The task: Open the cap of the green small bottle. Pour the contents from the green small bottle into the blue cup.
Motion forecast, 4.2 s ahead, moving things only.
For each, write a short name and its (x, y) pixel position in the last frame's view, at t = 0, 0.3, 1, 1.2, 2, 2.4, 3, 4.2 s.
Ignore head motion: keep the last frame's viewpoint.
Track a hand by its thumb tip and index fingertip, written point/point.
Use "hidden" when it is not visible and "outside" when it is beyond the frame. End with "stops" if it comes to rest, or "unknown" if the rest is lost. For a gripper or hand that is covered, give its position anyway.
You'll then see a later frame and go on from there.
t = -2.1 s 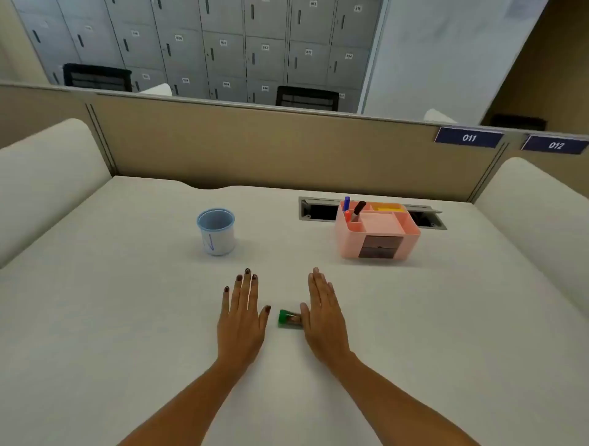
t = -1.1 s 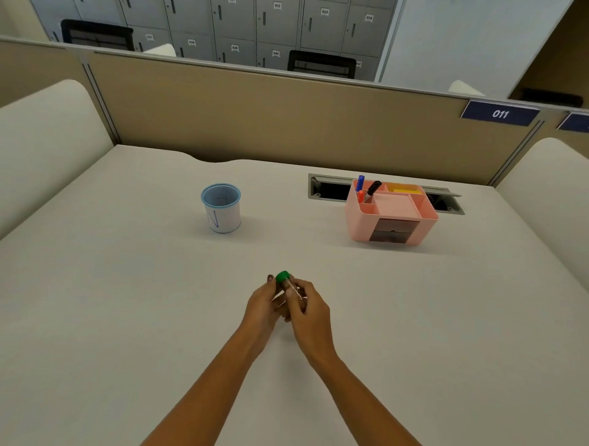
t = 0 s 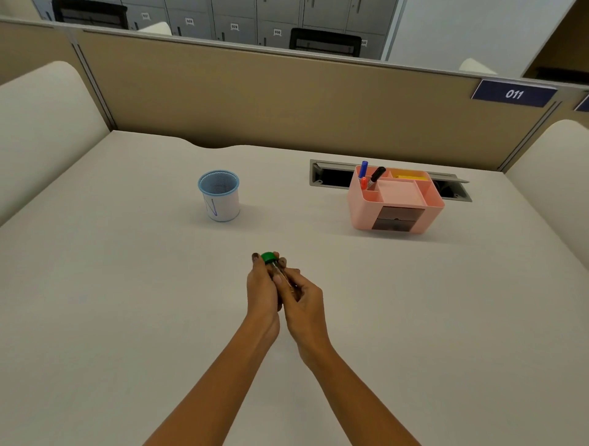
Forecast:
small clear bottle: (283, 277) (284, 264) (282, 254) (283, 256) (308, 254) (306, 248) (265, 196) (227, 167)
green bottle cap: (268, 257) (275, 246) (267, 228) (268, 227) (285, 294) (288, 303) (291, 327) (291, 327)
left hand: (259, 253)/(284, 256) (265, 243)/(289, 242) (254, 226)/(282, 223) (255, 225)/(283, 223) (286, 295)/(285, 287) (288, 301)/(286, 291) (232, 229)/(211, 215) (236, 205)/(207, 190)
right hand: (277, 276)/(270, 265) (279, 264)/(276, 254) (270, 260)/(280, 242) (271, 261)/(281, 242) (307, 262)/(307, 244) (305, 256)/(306, 238) (271, 204)/(270, 196) (234, 167)/(249, 157)

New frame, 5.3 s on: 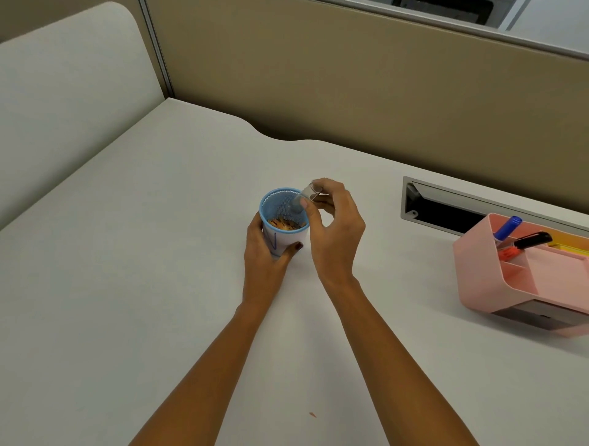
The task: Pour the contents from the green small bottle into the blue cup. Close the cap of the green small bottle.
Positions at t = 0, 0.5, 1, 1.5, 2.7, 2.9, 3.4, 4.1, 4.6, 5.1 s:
small clear bottle: (306, 197) (310, 192) (347, 220) (414, 314) outside outside outside outside outside (379, 438)
green bottle cap: outside outside outside outside (352, 399) (362, 407) (385, 420) (390, 433) (392, 429) (382, 401)
left hand: (302, 243)/(268, 212) (301, 243)/(267, 212) (302, 277)/(260, 243) (373, 428)/(377, 400) (349, 389)/(359, 389) (359, 399)/(370, 396) (374, 418)/(391, 405) (375, 418)/(393, 419) (379, 410)/(402, 430) (367, 385)/(387, 399)
right hand: (309, 198)/(323, 181) (312, 193)/(347, 170) (350, 224)/(391, 219) (414, 323)/(442, 317) outside outside outside outside/(392, 400) outside/(380, 408) outside/(394, 401)

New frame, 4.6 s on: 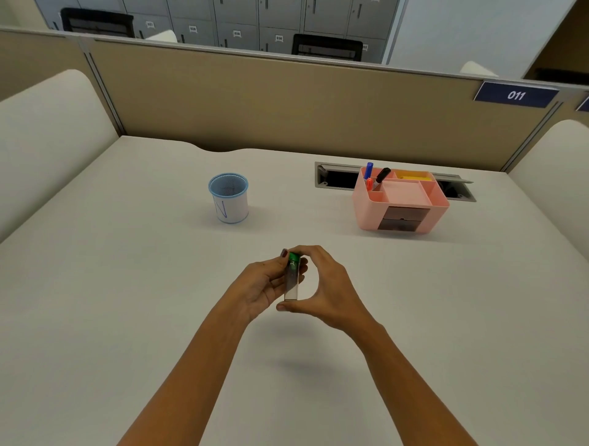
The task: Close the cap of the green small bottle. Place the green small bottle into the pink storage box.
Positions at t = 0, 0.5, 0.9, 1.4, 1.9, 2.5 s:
small clear bottle: (292, 280) (293, 271) (303, 265) (388, 235) (422, 195) (422, 190)
green bottle cap: (294, 257) (289, 248) (294, 252) (380, 217) (419, 180) (418, 176)
left hand: (289, 256)/(301, 260) (284, 250)/(294, 251) (289, 253)/(294, 248) (342, 228)/(332, 214) (373, 194)/(358, 195) (374, 195)/(365, 194)
right hand: (275, 305)/(289, 253) (282, 288)/(296, 248) (306, 276)/(309, 263) (389, 245)/(400, 235) (424, 201)/(436, 197) (420, 192)/(430, 190)

